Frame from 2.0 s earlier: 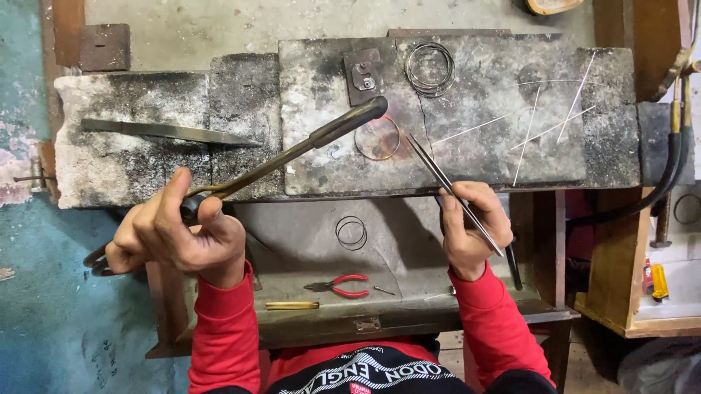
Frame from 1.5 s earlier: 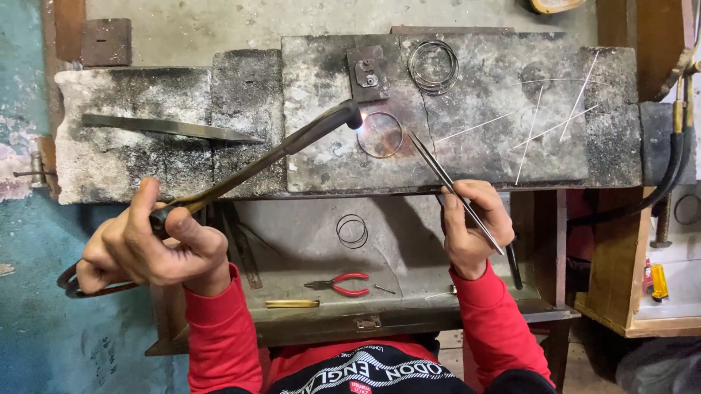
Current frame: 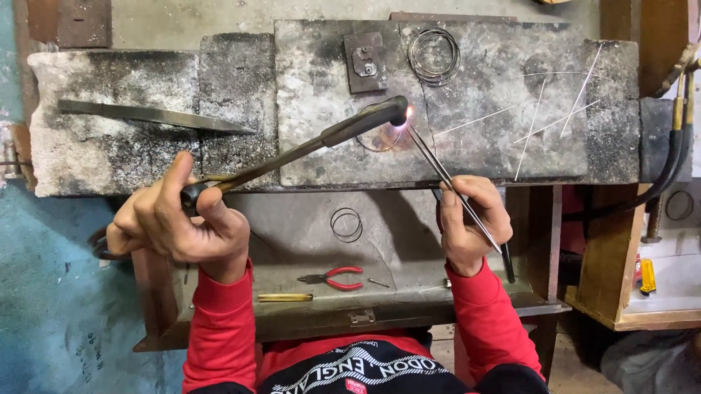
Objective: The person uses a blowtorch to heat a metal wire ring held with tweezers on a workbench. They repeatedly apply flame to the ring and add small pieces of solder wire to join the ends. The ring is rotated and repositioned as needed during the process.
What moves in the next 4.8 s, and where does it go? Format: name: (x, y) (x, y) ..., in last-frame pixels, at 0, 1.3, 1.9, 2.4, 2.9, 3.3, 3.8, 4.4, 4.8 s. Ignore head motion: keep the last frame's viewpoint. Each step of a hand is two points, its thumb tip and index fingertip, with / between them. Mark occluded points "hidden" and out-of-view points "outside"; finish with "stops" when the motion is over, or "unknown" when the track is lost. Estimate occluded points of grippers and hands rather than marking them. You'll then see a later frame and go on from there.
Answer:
brass blowtorch: (287, 156) (251, 152) (246, 166) (238, 163) (248, 149) (303, 144) (270, 164) (249, 157) (280, 145)
slim steel tweezers: (453, 188) (455, 188) (454, 189) (453, 196) (444, 196) (442, 196) (444, 196) (441, 198) (437, 197)
left hand: (210, 202)/(187, 159) (174, 205)/(144, 166) (153, 213)/(139, 172) (151, 211)/(130, 172) (171, 207)/(141, 165) (238, 185)/(209, 148) (196, 214)/(161, 177) (179, 212)/(144, 175) (214, 202)/(176, 164)
right hand: (452, 188)/(457, 185) (453, 188)/(459, 184) (452, 189)/(458, 183) (449, 198)/(453, 190) (439, 195)/(443, 192) (435, 194)/(439, 191) (440, 196)/(444, 191) (436, 196)/(439, 193) (431, 194)/(435, 191)

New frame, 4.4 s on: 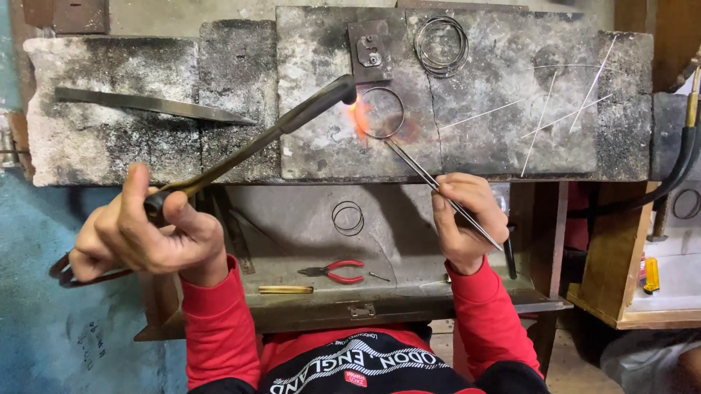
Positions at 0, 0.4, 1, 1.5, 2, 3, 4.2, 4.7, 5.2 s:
brass blowtorch: (248, 150) (280, 138) (244, 140) (253, 163) (241, 157) (242, 148) (245, 134) (281, 144) (283, 118)
left hand: (174, 206)/(139, 167) (211, 196)/(173, 156) (165, 201)/(131, 161) (167, 212)/(145, 173) (155, 213)/(130, 173) (157, 211)/(124, 174) (163, 197)/(128, 154) (199, 188)/(175, 150) (206, 170)/(178, 132)

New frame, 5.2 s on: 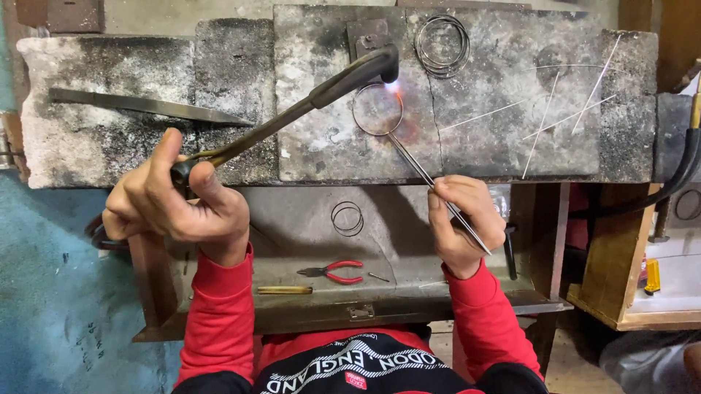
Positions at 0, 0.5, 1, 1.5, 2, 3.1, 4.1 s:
brass blowtorch: (280, 121) (286, 137) (287, 146) (282, 150) (276, 153) (273, 157) (284, 148)
left hand: (201, 177)/(173, 137) (203, 188)/(177, 144) (197, 197)/(169, 153) (190, 200)/(167, 156) (186, 202)/(161, 157) (182, 199)/(159, 158) (195, 200)/(171, 154)

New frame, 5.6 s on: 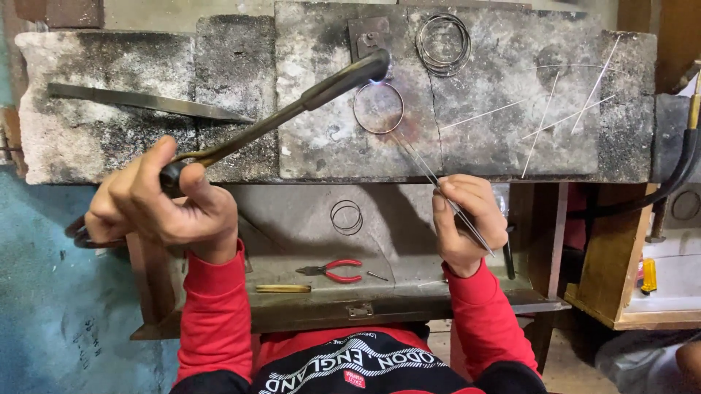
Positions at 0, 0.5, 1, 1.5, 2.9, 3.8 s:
brass blowtorch: (274, 120) (301, 143) (284, 128) (243, 135) (258, 135) (297, 139)
slim steel tweezers: (445, 195) (445, 196) (445, 195) (448, 191) (437, 170) (462, 174)
thin metal wire ring: (378, 108) (378, 108) (378, 108) (378, 108) (355, 125) (386, 125)
left hand: (195, 180)/(169, 144) (215, 188)/(192, 144) (201, 186)/(172, 146) (153, 200)/(123, 159) (166, 199)/(142, 157) (215, 193)/(186, 151)
right hand: (440, 195)/(446, 189) (440, 194)/(446, 188) (441, 193)/(446, 189) (445, 194)/(451, 186) (433, 169)/(437, 160) (460, 173)/(467, 163)

